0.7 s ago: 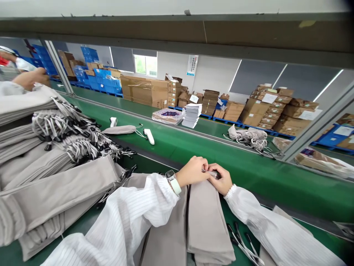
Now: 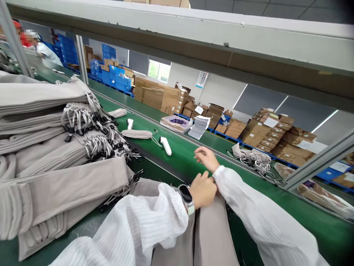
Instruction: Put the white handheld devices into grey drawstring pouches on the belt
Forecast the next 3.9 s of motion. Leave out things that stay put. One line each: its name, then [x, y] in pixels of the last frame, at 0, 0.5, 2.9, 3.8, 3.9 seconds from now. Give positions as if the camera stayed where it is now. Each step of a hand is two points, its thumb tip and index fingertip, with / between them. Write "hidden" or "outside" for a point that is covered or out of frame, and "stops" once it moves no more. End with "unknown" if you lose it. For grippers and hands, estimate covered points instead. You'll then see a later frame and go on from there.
grey drawstring pouch: [215, 233] [211, 232] [257, 175] [260, 192] [260, 192]
white handheld device: [165, 146] [176, 143] hidden hidden hidden
white handheld device: [130, 124] [130, 124] [130, 124] [175, 141] [176, 141]
grey drawstring pouch: hidden hidden [208, 230] [204, 249] [204, 247]
left hand: [213, 192]/[213, 191] [210, 192]/[215, 189] [218, 193]/[222, 187] [220, 208]/[223, 208] [221, 208]/[224, 208]
right hand: [195, 154]/[194, 153] [177, 148]/[181, 140] [264, 166]/[268, 164] [171, 149]/[175, 144] [173, 149]/[176, 143]

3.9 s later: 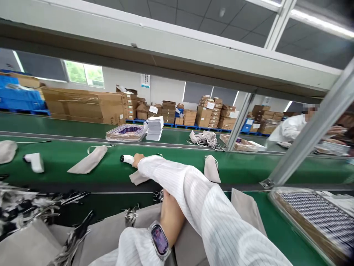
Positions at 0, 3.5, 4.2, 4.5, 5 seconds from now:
grey drawstring pouch: [189, 245] [200, 159] stops
white handheld device: [34, 162] [34, 162] [34, 162] [126, 166] [181, 153]
grey drawstring pouch: hidden [190, 198] [192, 223] [187, 231] [191, 217]
right hand: [129, 168]/[133, 159] [186, 189]/[188, 185] [168, 163]/[169, 168] [127, 173]/[128, 164] [182, 150]/[182, 143]

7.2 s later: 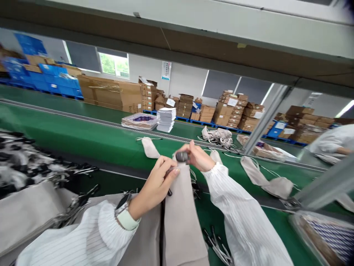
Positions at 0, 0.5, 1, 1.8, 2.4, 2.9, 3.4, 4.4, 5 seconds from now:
grey drawstring pouch: [181, 214] [146, 217] [182, 200] [205, 160] [262, 187] stops
grey drawstring pouch: hidden hidden hidden [183, 219] [186, 230] [185, 231] [183, 232] [184, 235] [184, 235]
left hand: [180, 169]/[181, 172] [170, 163]/[168, 168] [185, 181]/[168, 199] [182, 188]/[189, 177] [179, 185]/[180, 179] [178, 187]/[175, 184] [180, 188]/[175, 190] [180, 190]/[183, 186] [180, 191]/[183, 186]
right hand: [190, 143]/[181, 151] [177, 155]/[173, 164] [198, 147]/[201, 154] [206, 147]/[214, 145] [181, 195]/[181, 181] [177, 194]/[183, 183] [177, 192]/[185, 189] [179, 190]/[184, 188] [179, 190]/[187, 187]

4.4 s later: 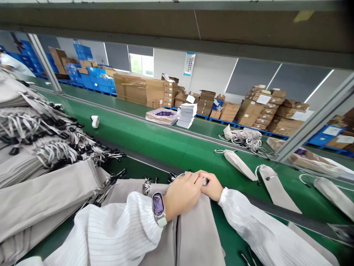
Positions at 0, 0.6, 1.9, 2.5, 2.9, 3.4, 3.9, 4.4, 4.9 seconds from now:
white handheld device: [95, 121] [95, 121] [95, 121] [95, 121] [95, 121] [95, 121] [95, 121] [95, 121] [136, 136]
grey drawstring pouch: [199, 233] [199, 233] [199, 230] [199, 231] [199, 231] [199, 231] [200, 231] [195, 215] [195, 215]
left hand: [197, 187]/[200, 183] [197, 187]/[200, 183] [196, 184]/[196, 187] [196, 185]/[198, 186] [196, 185]/[198, 186] [196, 185]/[197, 187] [196, 182]/[191, 186] [197, 191]/[198, 191] [203, 196]/[202, 197]
right hand: [195, 187]/[201, 186] [196, 186]/[204, 185] [194, 186]/[205, 185] [194, 186]/[205, 185] [194, 186]/[205, 185] [194, 186]/[205, 184] [194, 188]/[204, 185] [171, 150]/[169, 144] [159, 147]/[158, 141]

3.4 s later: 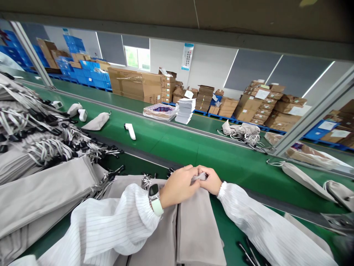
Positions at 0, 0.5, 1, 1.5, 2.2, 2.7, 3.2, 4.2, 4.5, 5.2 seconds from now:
white handheld device: [131, 131] [131, 131] [131, 131] [138, 133] [270, 132] [286, 156] [257, 167] [234, 153] hidden hidden
grey drawstring pouch: [198, 224] [196, 225] [178, 211] [177, 211] [231, 264] [235, 234] [221, 215] hidden [204, 229] [199, 198]
left hand: [195, 180]/[196, 182] [195, 177]/[190, 181] [197, 185]/[197, 186] [202, 190]/[201, 191] [203, 179]/[203, 185] [203, 174]/[200, 182] [200, 170]/[196, 176] [194, 155]/[194, 158] [196, 157]/[197, 159] [192, 155]/[188, 162]
right hand: [193, 181]/[204, 179] [193, 183]/[203, 180] [169, 145]/[167, 139] [157, 143]/[156, 137] [223, 148]/[238, 120] [243, 144]/[255, 138] [233, 163]/[241, 164] [206, 141]/[195, 151] [204, 142]/[195, 162] [221, 135]/[209, 144]

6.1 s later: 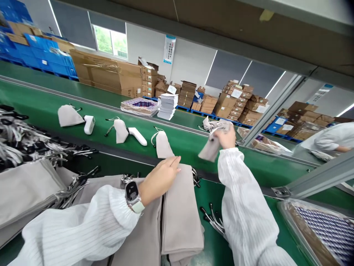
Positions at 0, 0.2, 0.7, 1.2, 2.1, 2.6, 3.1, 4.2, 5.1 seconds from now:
grey drawstring pouch: [214, 143] [204, 149] [210, 159] stops
white handheld device: [138, 136] [138, 136] [142, 139] [159, 124] [193, 124] hidden hidden hidden hidden
grey drawstring pouch: [181, 209] [180, 211] [172, 209] [172, 205] [179, 199] [171, 175] [170, 140] [228, 156] [228, 156]
white handheld device: [89, 124] [89, 124] [89, 124] [89, 124] [89, 124] [89, 124] hidden hidden [179, 132]
grey drawstring pouch: hidden hidden hidden hidden hidden [180, 223] [180, 223] [174, 207] [176, 204]
left hand: [180, 167]/[185, 158] [178, 170]/[180, 167] [165, 170]/[170, 169] [175, 171]/[169, 171] [177, 153]/[173, 159] [166, 143]/[158, 154] [156, 126]/[163, 136] [167, 167]/[167, 169] [174, 167]/[167, 168]
right hand: [215, 132]/[220, 127] [204, 151]/[208, 146] [152, 147]/[154, 137] [167, 135]/[168, 133] [188, 110]/[186, 111] [189, 117]/[185, 122] [169, 135]/[167, 127] unknown

